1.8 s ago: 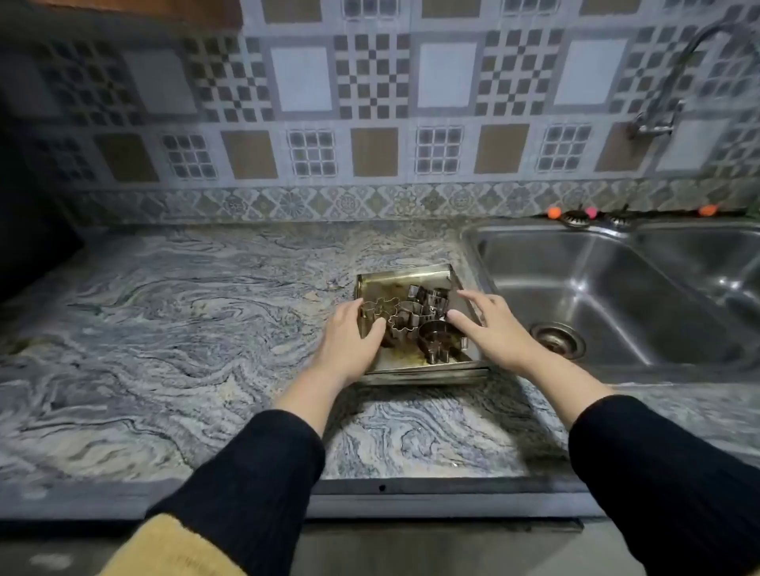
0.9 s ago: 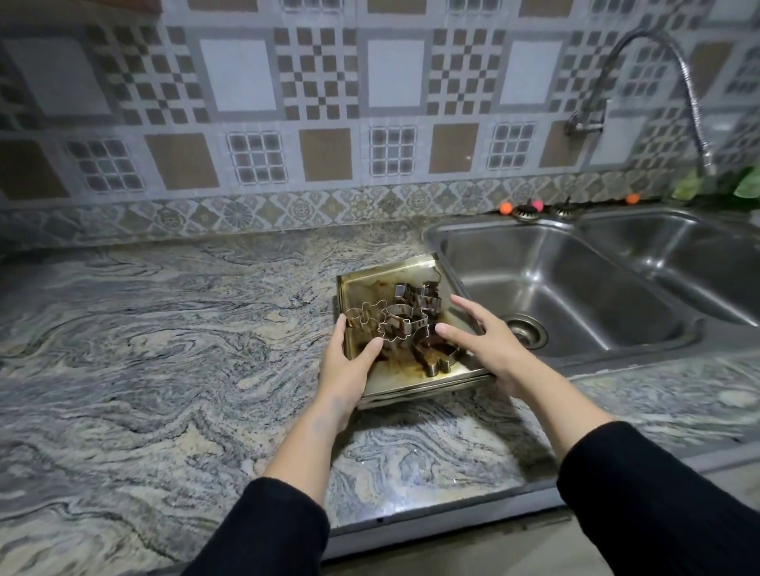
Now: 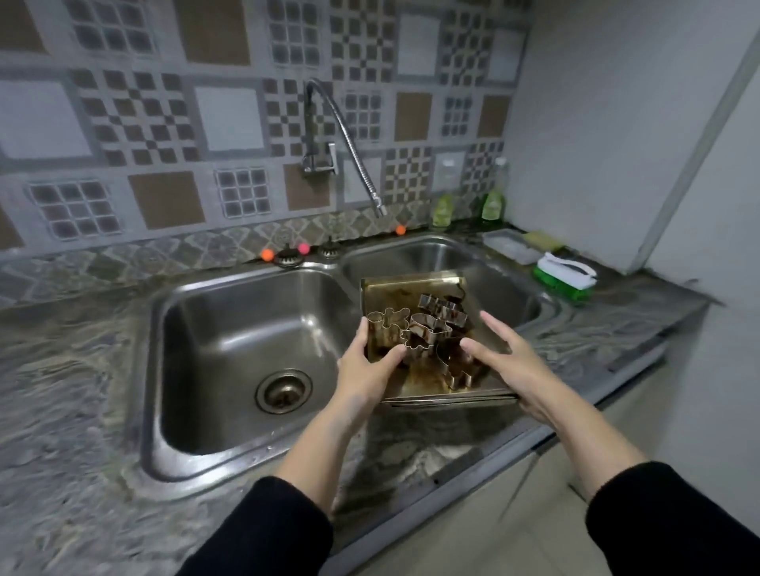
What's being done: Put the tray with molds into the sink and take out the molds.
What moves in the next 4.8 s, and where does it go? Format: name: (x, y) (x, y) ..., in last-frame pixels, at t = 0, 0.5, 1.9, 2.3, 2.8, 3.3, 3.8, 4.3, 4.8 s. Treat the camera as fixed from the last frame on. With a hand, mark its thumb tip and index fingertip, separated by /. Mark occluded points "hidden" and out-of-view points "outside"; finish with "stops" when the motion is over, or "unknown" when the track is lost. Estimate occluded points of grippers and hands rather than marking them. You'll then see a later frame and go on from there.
stained metal baking tray: (430, 338) (476, 288) (437, 327) stops
bunch of metal cookie molds: (425, 334) (475, 281) (439, 316) (439, 316) (442, 320) (424, 283) (412, 280) stops
left hand: (408, 344)/(369, 314) (458, 289)/(431, 279) (437, 335)/(412, 306) (434, 336)/(426, 316) (442, 336)/(427, 318) (422, 296)/(406, 283) (393, 296)/(389, 274) (416, 320)/(395, 310) (427, 324)/(403, 321)
right hand: (460, 338)/(476, 306) (499, 277)/(508, 262) (450, 317)/(446, 297) (451, 338)/(439, 309) (454, 333)/(445, 315) (441, 291)/(436, 276) (434, 283)/(420, 267) (445, 305)/(442, 292) (449, 304)/(446, 298)

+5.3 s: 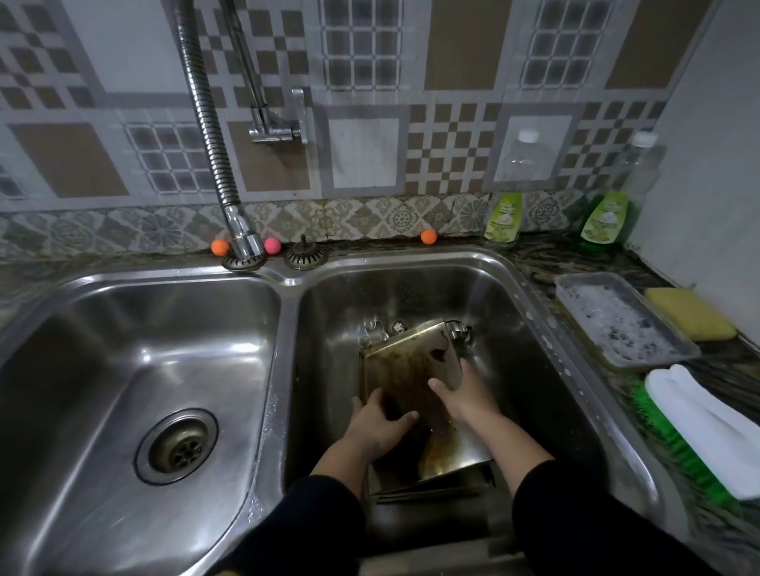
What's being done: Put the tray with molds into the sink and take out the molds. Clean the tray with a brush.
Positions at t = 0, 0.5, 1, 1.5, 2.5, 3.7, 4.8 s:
stained metal baking tray: (418, 406) (427, 381) (452, 336) (467, 328) (468, 324) (472, 309) (461, 336)
white scrub brush with green bristles: (701, 430) (701, 430) (701, 430) (646, 398) (561, 269) (479, 274) (404, 277)
left hand: (416, 412)/(376, 385) (394, 385)/(364, 356) (392, 317)/(383, 287) (412, 314)/(397, 277) (407, 319)/(393, 280) (414, 301)/(402, 255) (397, 318)/(387, 280)
right hand: (431, 378)/(462, 354) (463, 349)/(473, 325) (580, 333)/(591, 294) (652, 394)/(688, 332) (566, 249)/(592, 207) (483, 256)/(514, 207) (445, 222)/(419, 253)

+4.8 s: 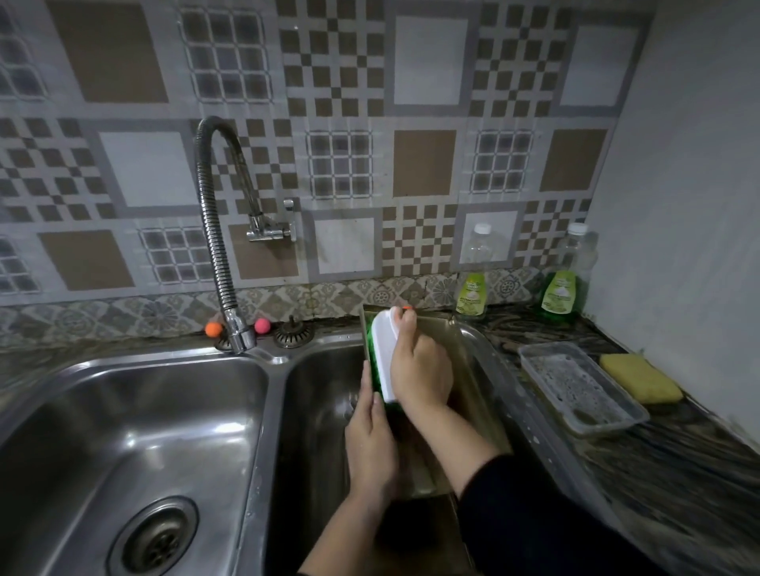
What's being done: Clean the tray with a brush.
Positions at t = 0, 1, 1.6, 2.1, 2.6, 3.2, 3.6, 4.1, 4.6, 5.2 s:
stained metal baking tray: (430, 410) (409, 356) (379, 366) (430, 372) (431, 388) (410, 341) (394, 382) (228, 434) (177, 527) (188, 521)
white scrub brush with green bristles: (384, 353) (432, 301) (484, 327) (449, 312) (411, 322) (454, 293) (414, 331) (367, 375) (309, 455) (312, 473)
left hand: (373, 395)/(364, 360) (420, 394)/(394, 347) (345, 368)/(312, 339) (386, 365)/(362, 329) (387, 380)/(371, 344) (415, 416)/(401, 351) (350, 388)/(321, 361) (187, 451)/(138, 422) (140, 546)/(129, 500) (153, 549)/(147, 509)
right hand: (409, 311)/(391, 335) (397, 311)/(415, 270) (461, 319)/(488, 284) (438, 310)/(455, 259) (400, 318)/(420, 266) (400, 298)/(455, 258) (439, 307)/(447, 289) (356, 366)/(378, 319) (319, 454)/(332, 400) (321, 474)/(335, 415)

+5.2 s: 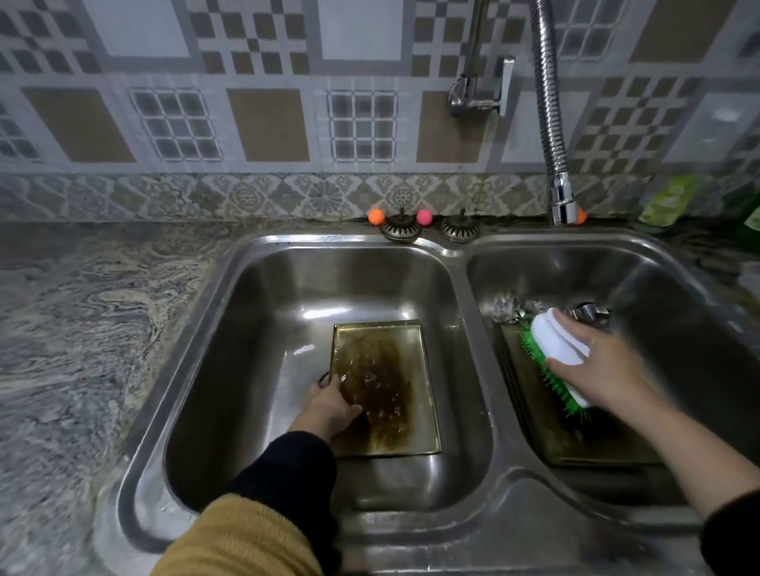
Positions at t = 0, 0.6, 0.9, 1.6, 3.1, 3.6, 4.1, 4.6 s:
stained metal baking tray: (572, 406) (572, 406) (559, 397) (577, 387) (643, 314) (633, 304) (641, 299) (640, 301)
white scrub brush with green bristles: (558, 359) (674, 361) outside outside (652, 250) (630, 245) (696, 222) outside
left hand: (361, 404)/(340, 372) (553, 355)/(555, 345) (529, 395)/(520, 388) (549, 374)/(528, 344) (610, 295)/(604, 254) (608, 285)/(589, 246) (649, 314)/(675, 253) (613, 298)/(562, 273)
right hand: (545, 362)/(553, 310) (664, 370)/(650, 308) outside outside (644, 255)/(663, 198) (626, 239)/(648, 188) (655, 221)/(673, 174) (748, 210)/outside

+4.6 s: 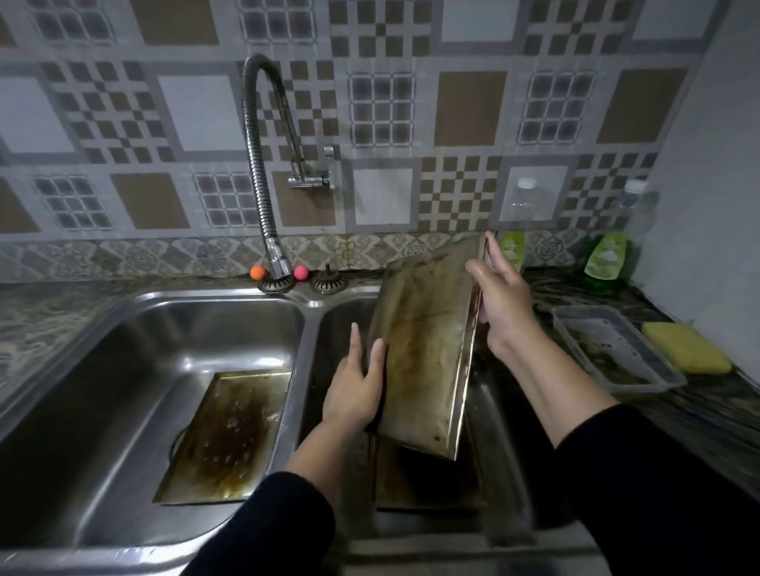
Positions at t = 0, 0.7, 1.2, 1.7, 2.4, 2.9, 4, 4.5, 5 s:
stained metal baking tray: (427, 342) (419, 324) (430, 317) (434, 323) (432, 312) (331, 352) (240, 452) (225, 445) (225, 445)
white scrub brush with green bristles: (487, 267) (460, 325) (435, 370) (425, 364) (491, 255) (407, 265) (376, 383) (424, 426) (607, 333)
left hand: (382, 340)/(358, 319) (376, 316)/(356, 295) (384, 311)/(366, 280) (384, 319)/(373, 288) (423, 341)/(411, 303) (298, 328)/(273, 296) (216, 445)/(202, 415) (314, 379)/(318, 375) (385, 461)/(383, 443)
right hand: (461, 262)/(484, 230) (454, 337)/(462, 278) (427, 395)/(432, 332) (412, 386)/(427, 321) (448, 267)/(470, 234) (389, 254)/(411, 228) (367, 388)/(373, 334) (414, 435)/(414, 378) (591, 337)/(586, 288)

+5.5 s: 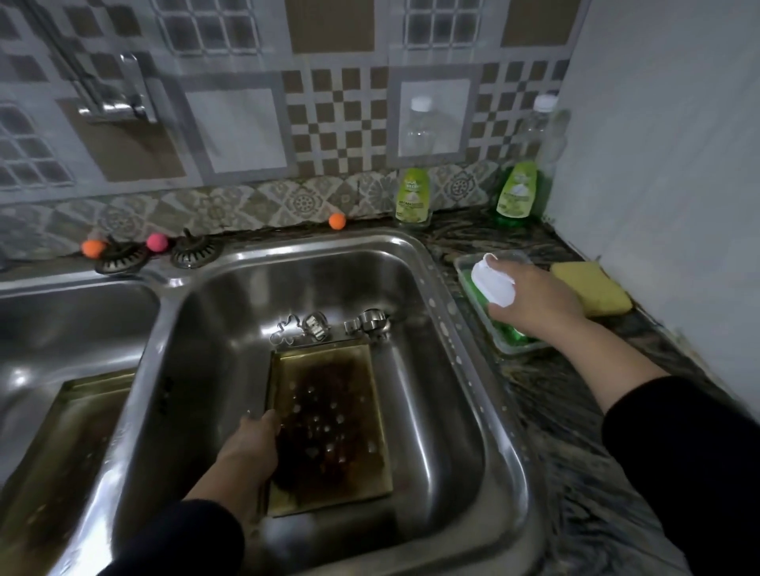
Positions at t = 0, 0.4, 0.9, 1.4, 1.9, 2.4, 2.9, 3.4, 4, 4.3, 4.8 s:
stained metal baking tray: (327, 424) (324, 417) (307, 392) (293, 346) (287, 341) (270, 325) (285, 328) (280, 303) (285, 325) (294, 338) (298, 305)
white scrub brush with green bristles: (496, 295) (488, 275) (330, 377) (271, 278) (246, 284) (283, 276) (345, 277) (315, 234) (341, 242) (388, 239) (324, 222)
left hand: (284, 442)/(285, 426) (281, 414)/(273, 400) (257, 379)/(242, 332) (222, 331)/(210, 288) (222, 326)/(209, 282) (208, 316)/(190, 269) (224, 326)/(200, 267) (261, 332)/(238, 265) (230, 331)/(210, 299) (232, 335)/(206, 294) (235, 301)/(208, 255)
right hand: (489, 300)/(488, 249) (478, 280)/(476, 220) (326, 391)/(325, 320) (254, 284)/(264, 226) (230, 286)/(246, 228) (265, 274)/(287, 219) (332, 277)/(352, 229) (244, 228)/(287, 171) (306, 220)/(343, 178) (361, 229)/(393, 183) (314, 234)/(333, 156)

